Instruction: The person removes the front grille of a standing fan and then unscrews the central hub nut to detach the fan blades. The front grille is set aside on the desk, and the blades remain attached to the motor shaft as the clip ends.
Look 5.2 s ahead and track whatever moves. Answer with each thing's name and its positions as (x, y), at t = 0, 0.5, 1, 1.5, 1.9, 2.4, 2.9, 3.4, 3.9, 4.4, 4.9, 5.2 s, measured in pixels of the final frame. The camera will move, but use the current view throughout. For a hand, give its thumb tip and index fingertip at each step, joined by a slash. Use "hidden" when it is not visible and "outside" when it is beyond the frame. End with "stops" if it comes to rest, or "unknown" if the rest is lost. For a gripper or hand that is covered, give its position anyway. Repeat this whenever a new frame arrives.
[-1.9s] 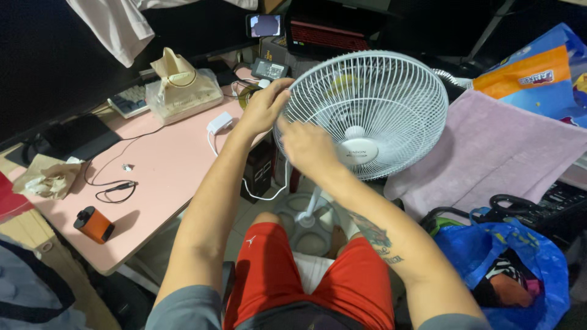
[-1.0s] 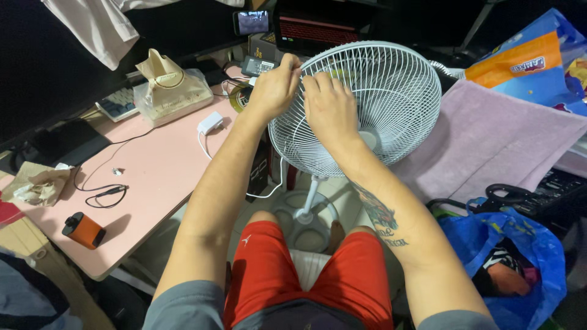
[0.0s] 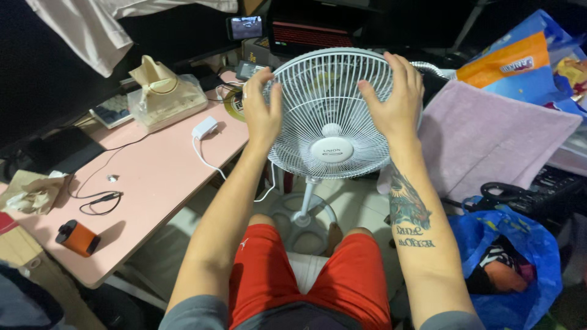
white wire front fan grille: (336, 116) (350, 118) (351, 116) (348, 118) (352, 124) (340, 128) (343, 126) (346, 125) (350, 123) (350, 117) (343, 112) (324, 117)
left hand: (277, 85)/(270, 76) (332, 99)/(314, 74) (334, 83)/(311, 71) (343, 93)/(320, 69) (300, 111)/(262, 79) (253, 121)/(255, 123) (252, 100)/(260, 113) (256, 97)/(258, 117) (280, 108)/(262, 98) (274, 107)/(260, 101) (268, 111)/(255, 105) (251, 116)/(238, 108)
right hand: (362, 85)/(388, 58) (362, 95)/(393, 64) (363, 103)/(403, 74) (371, 90)/(396, 79) (394, 89)/(409, 101) (405, 88)/(414, 102) (428, 124)/(418, 125) (434, 124)/(420, 131) (433, 123)/(416, 131) (427, 126)/(414, 135) (420, 129)/(409, 133) (403, 129)/(394, 132)

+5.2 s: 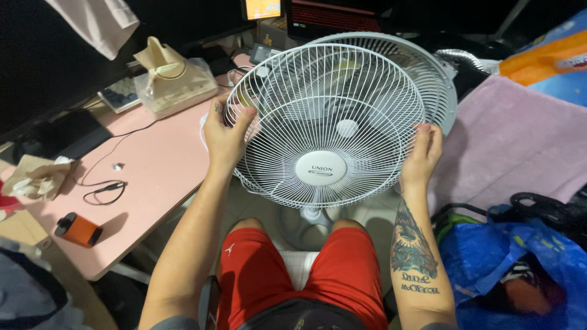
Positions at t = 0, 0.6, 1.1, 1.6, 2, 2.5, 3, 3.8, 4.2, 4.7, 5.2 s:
white wire front fan grille: (324, 126) (266, 141) (225, 209) (175, 205) (174, 197) (141, 182) (145, 166) stops
standing fan with grey rear guard: (360, 106) (360, 106) (360, 106) (360, 106) (360, 106) (360, 106) (360, 106) (360, 106) (352, 106) (353, 111) (354, 117)
translucent dark fan blades: (349, 117) (349, 117) (349, 117) (349, 117) (349, 117) (349, 117) (349, 117) (349, 117) (344, 121) (351, 125) (353, 132)
small orange and black device: (79, 230) (79, 230) (79, 230) (67, 226) (59, 223) (15, 214) (33, 206) (31, 222) stops
left hand: (253, 109)/(240, 99) (155, 129)/(164, 139) (98, 208)/(124, 176) (76, 251)/(41, 221) (74, 225)/(37, 210) (36, 212)/(15, 209) (45, 210)/(10, 206) (266, 188)/(255, 163) (324, 151)/(310, 119) (347, 148)/(332, 111) (349, 155)/(336, 117)
right hand: (427, 128)/(415, 130) (403, 127)/(380, 129) (349, 178)/(350, 178) (284, 190)/(279, 164) (278, 183)/(274, 160) (243, 165)/(244, 147) (238, 152)/(239, 144) (303, 160)/(307, 144) (389, 172)/(400, 169) (347, 182)/(351, 174) (353, 190)/(356, 184)

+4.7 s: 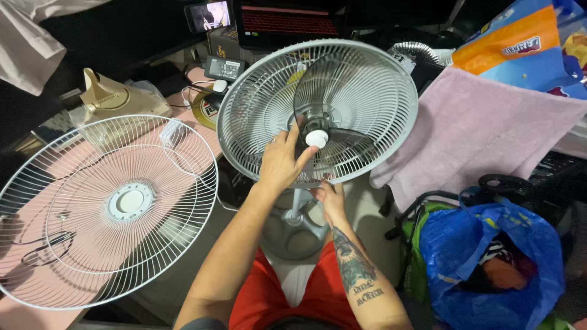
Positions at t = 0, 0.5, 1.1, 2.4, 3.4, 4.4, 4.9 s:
standing fan with grey rear guard: (317, 114) (320, 119) (312, 119) (307, 121) stops
left hand: (316, 151)/(296, 116) (319, 158)/(301, 122) (311, 159)/(292, 121) (295, 155)/(280, 128) (298, 166)/(288, 125) (293, 163)/(299, 131) (291, 161)/(299, 129)
right hand: (323, 182)/(326, 175) (329, 190)/(332, 184) (355, 186)/(365, 181) (316, 158)/(331, 143) (300, 151)/(311, 140) (305, 149)/(312, 140) (306, 148)/(309, 141)

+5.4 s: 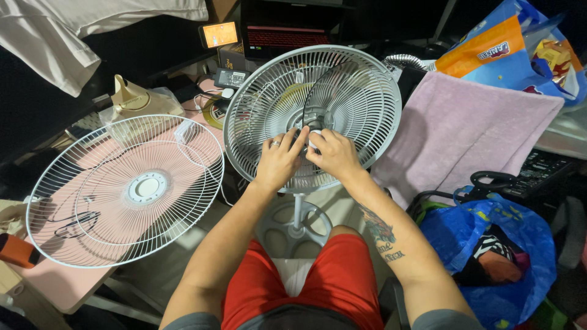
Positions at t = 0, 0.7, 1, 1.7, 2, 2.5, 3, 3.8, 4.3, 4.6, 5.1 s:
left hand: (295, 158)/(305, 128) (293, 160)/(302, 129) (294, 154)/(302, 127) (294, 153)/(305, 127) (295, 155)/(307, 128) (294, 154)/(301, 127) (294, 153)/(305, 127) (295, 157)/(300, 127) (299, 161)/(300, 128) (301, 166)/(295, 132) (316, 180)/(291, 141)

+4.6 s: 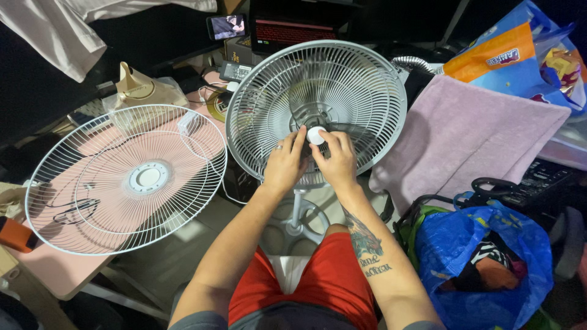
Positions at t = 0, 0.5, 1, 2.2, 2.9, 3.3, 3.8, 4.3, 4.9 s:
left hand: (305, 161)/(301, 127) (320, 176)/(296, 136) (338, 193)/(338, 180) (341, 180)/(341, 174) (295, 147)/(299, 123) (300, 148)/(301, 123) (302, 150)/(298, 124) (304, 155)/(301, 124) (298, 149)/(299, 122)

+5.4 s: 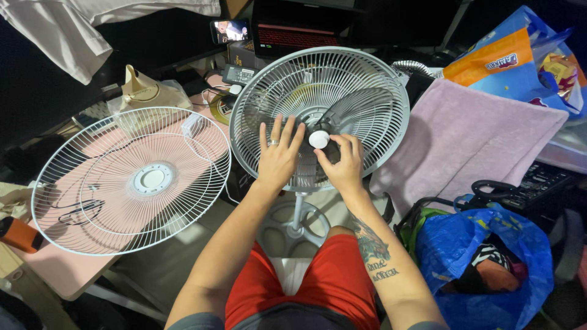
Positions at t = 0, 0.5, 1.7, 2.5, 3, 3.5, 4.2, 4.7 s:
left hand: (294, 149)/(302, 123) (313, 155)/(318, 132) (322, 151)/(325, 134) (318, 148)/(321, 132) (305, 155)/(299, 122) (310, 160)/(300, 130) (311, 162)/(298, 131) (311, 165)/(298, 134)
right hand: (317, 152)/(333, 137) (320, 153)/(323, 126) (328, 153)/(334, 130) (322, 162)/(335, 137) (310, 152)/(324, 135) (313, 140)/(329, 139) (313, 138)/(328, 136) (312, 144)/(328, 137)

